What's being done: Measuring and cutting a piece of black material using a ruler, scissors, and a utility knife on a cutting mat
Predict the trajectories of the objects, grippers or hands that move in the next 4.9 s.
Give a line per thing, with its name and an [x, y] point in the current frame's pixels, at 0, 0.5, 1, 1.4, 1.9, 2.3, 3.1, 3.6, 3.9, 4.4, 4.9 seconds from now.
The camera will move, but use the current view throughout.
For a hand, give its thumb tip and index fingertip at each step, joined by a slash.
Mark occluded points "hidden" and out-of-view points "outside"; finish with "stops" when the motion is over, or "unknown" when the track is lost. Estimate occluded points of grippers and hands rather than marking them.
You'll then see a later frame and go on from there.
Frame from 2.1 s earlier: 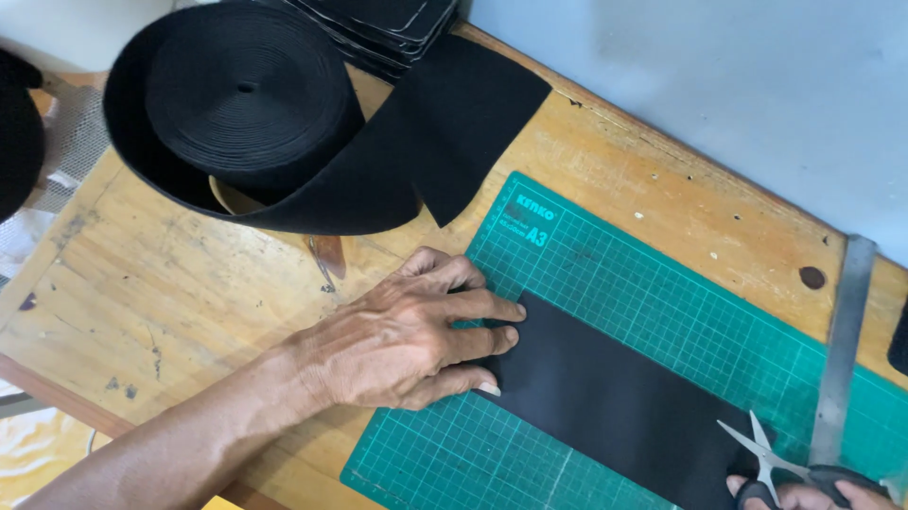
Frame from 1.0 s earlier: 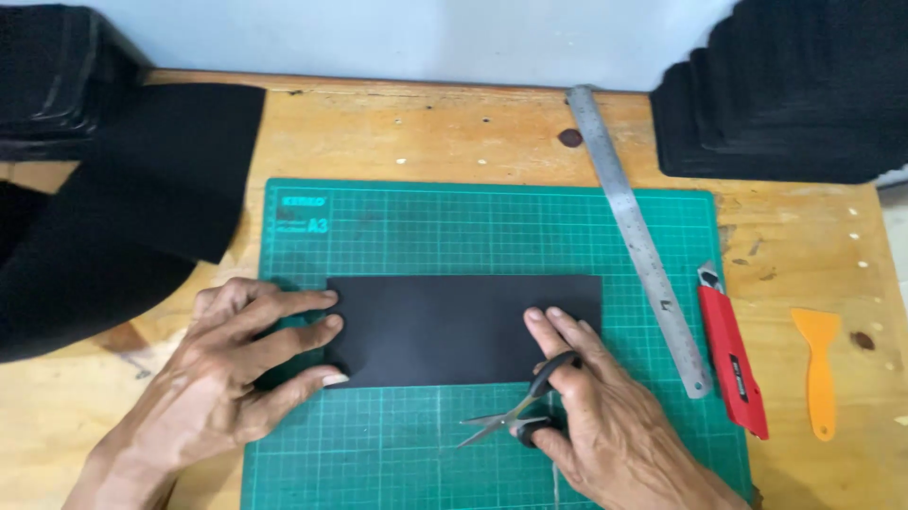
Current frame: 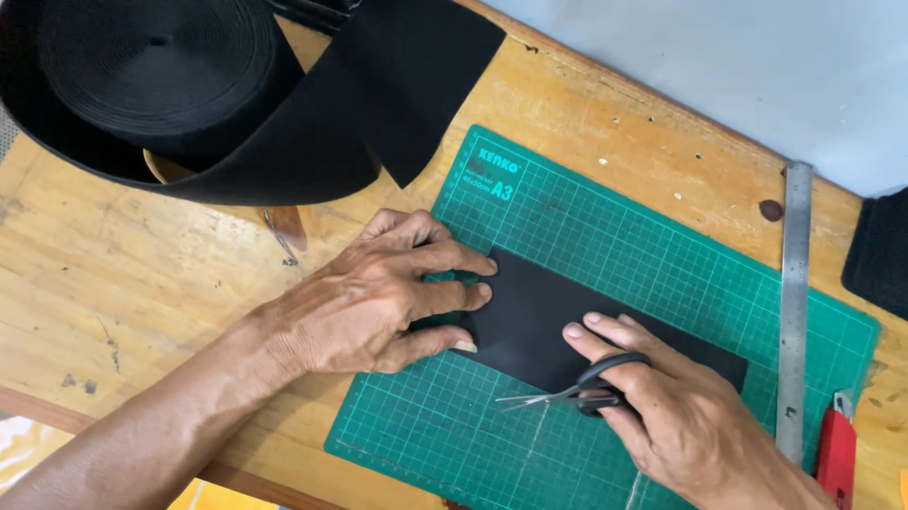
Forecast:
black-handled scissors: [567, 395] [648, 414] [692, 422] [704, 426] [716, 443] [898, 443] outside stops
steel ruler: [793, 319] [793, 319] [793, 319] [793, 319] [793, 319] [793, 319] [793, 319] [789, 330] [780, 328] [748, 311] [716, 368]
left hand: [471, 345]/[483, 299] [472, 348]/[484, 301] [455, 346]/[483, 295] [464, 346]/[484, 291] [694, 386]/[728, 394] [715, 452]/[706, 393] [712, 453]/[742, 395] [715, 456]/[749, 400] [719, 459]/[754, 402] [715, 456]/[746, 397] [735, 417]/[740, 381]
right hand: [597, 399]/[579, 336] [675, 423]/[690, 402] [714, 433]/[722, 415] [717, 442]/[723, 409] [721, 454]/[724, 410] [858, 485]/[894, 461] [833, 472]/[832, 461] [776, 431]/[802, 431] [764, 438]/[813, 417] [768, 434]/[782, 426] [720, 439]/[725, 480]

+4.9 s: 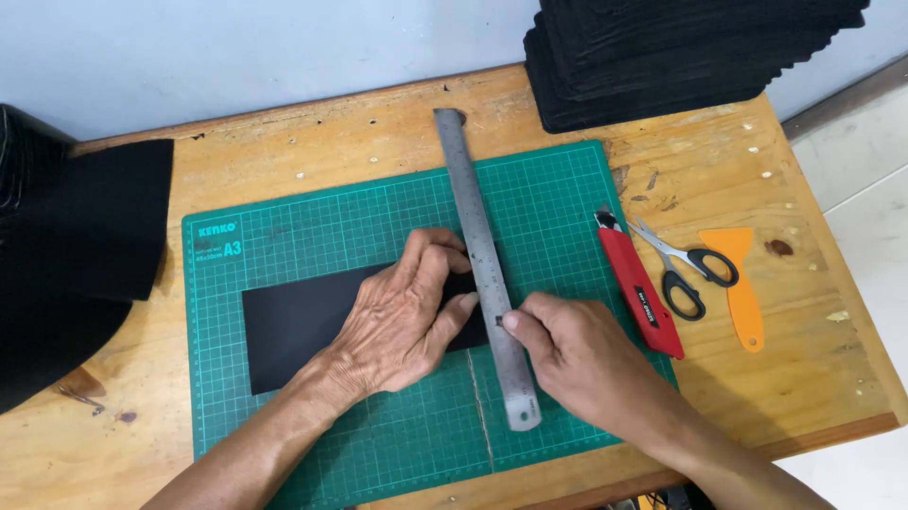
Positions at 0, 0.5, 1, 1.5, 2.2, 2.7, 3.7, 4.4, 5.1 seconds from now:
left hand: [471, 298]/[465, 268] [499, 336]/[482, 264] stops
right hand: [507, 318]/[537, 346] [499, 404]/[517, 363] [488, 432]/[512, 383] [496, 423]/[515, 384] stops

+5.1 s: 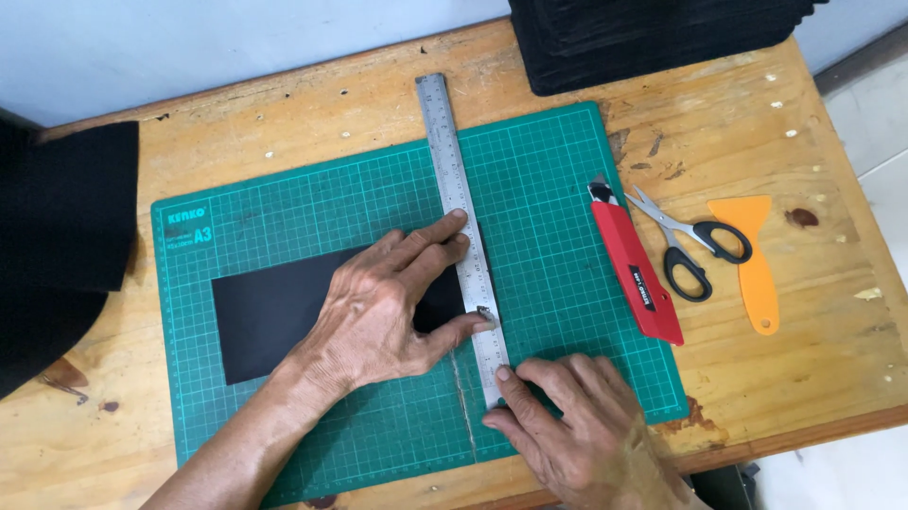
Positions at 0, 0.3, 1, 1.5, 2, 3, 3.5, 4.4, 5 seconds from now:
red utility knife: [634, 265] [634, 265] [634, 265] [634, 265] [628, 249] [586, 350] [548, 362] stops
left hand: [482, 323]/[465, 239] [483, 323]/[466, 239] [483, 324]/[466, 238] [483, 333]/[466, 238] [485, 335]/[466, 240] [490, 344]/[468, 239] stops
right hand: [481, 414]/[496, 374] [487, 406]/[496, 372] [484, 406]/[496, 372] [483, 409]/[495, 373] [591, 296]/[620, 257] [525, 405]/[546, 361] [489, 408]/[517, 379] stops

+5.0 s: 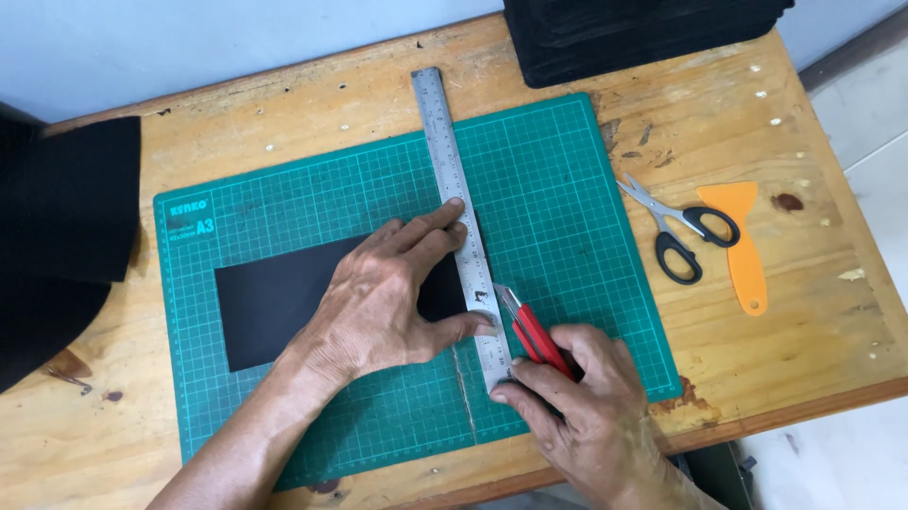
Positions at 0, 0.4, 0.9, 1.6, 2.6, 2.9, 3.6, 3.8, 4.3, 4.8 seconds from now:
red utility knife: [543, 347] [546, 344] [662, 338] [640, 285] [537, 280] [528, 289] [512, 298] [514, 311] [526, 377] [538, 435]
left hand: [485, 331]/[464, 228] [487, 332]/[464, 227] [492, 328]/[468, 230] [492, 325]/[472, 236] [493, 335]/[478, 234] [494, 335]/[477, 237] [490, 333]/[477, 233] [484, 331]/[475, 241] stops
right hand: [493, 390]/[513, 367] [496, 395]/[515, 361] [648, 363]/[662, 278] [587, 280]/[590, 220] [496, 264]/[493, 224] [490, 270]/[486, 227] [480, 286]/[474, 238] [483, 301]/[475, 251] [498, 356]/[490, 310] [510, 399]/[499, 355]

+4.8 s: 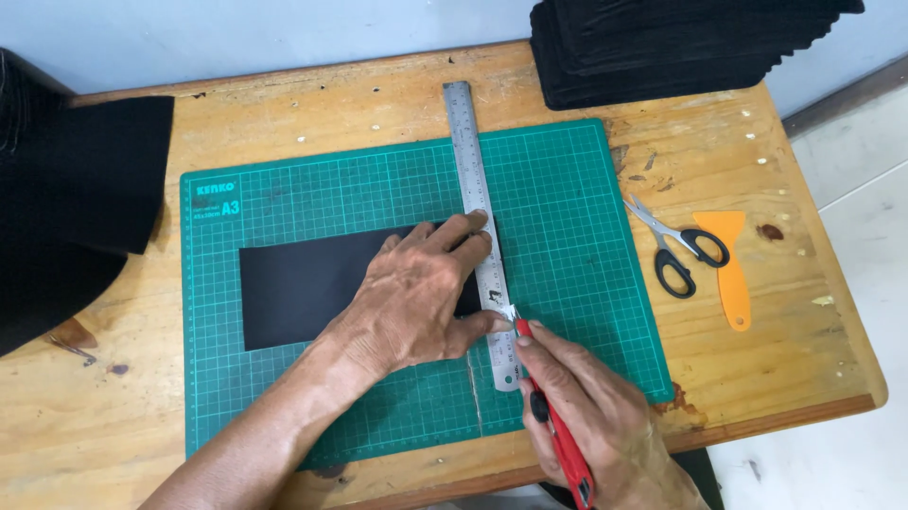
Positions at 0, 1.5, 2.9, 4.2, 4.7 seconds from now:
red utility knife: [553, 418] [525, 297] [622, 406] [557, 391] [600, 378]
right hand: [526, 385]/[520, 342] [501, 291]/[502, 246] [572, 373]/[568, 335] [523, 360]/[517, 315] [570, 354]/[558, 312]

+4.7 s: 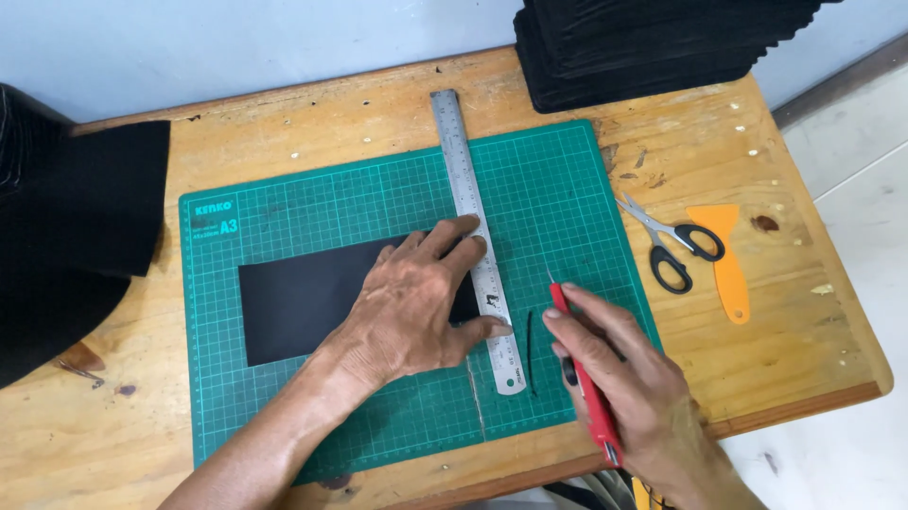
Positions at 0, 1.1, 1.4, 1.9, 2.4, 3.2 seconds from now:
black rectangular sheet: [373, 293] [375, 298] [380, 299] [341, 273] [326, 318] [280, 285]
black-handled scissors: [655, 228] [655, 228] [655, 228] [655, 228] [653, 216] [651, 203]
red utility knife: [585, 375] [593, 300] stops
thin black offcut strip: [529, 351] [531, 317] [837, 137] hidden hidden hidden
left hand: [504, 332]/[483, 241] [443, 262]/[433, 243] [435, 245]/[431, 223] [379, 211]/[375, 201] [396, 255]/[383, 251] [345, 208]/[329, 191]
right hand: [568, 353]/[553, 311] [546, 323]/[546, 328] [587, 266]/[595, 237] [470, 237]/[469, 229] [576, 179]/[591, 202] [648, 241]/[698, 257]

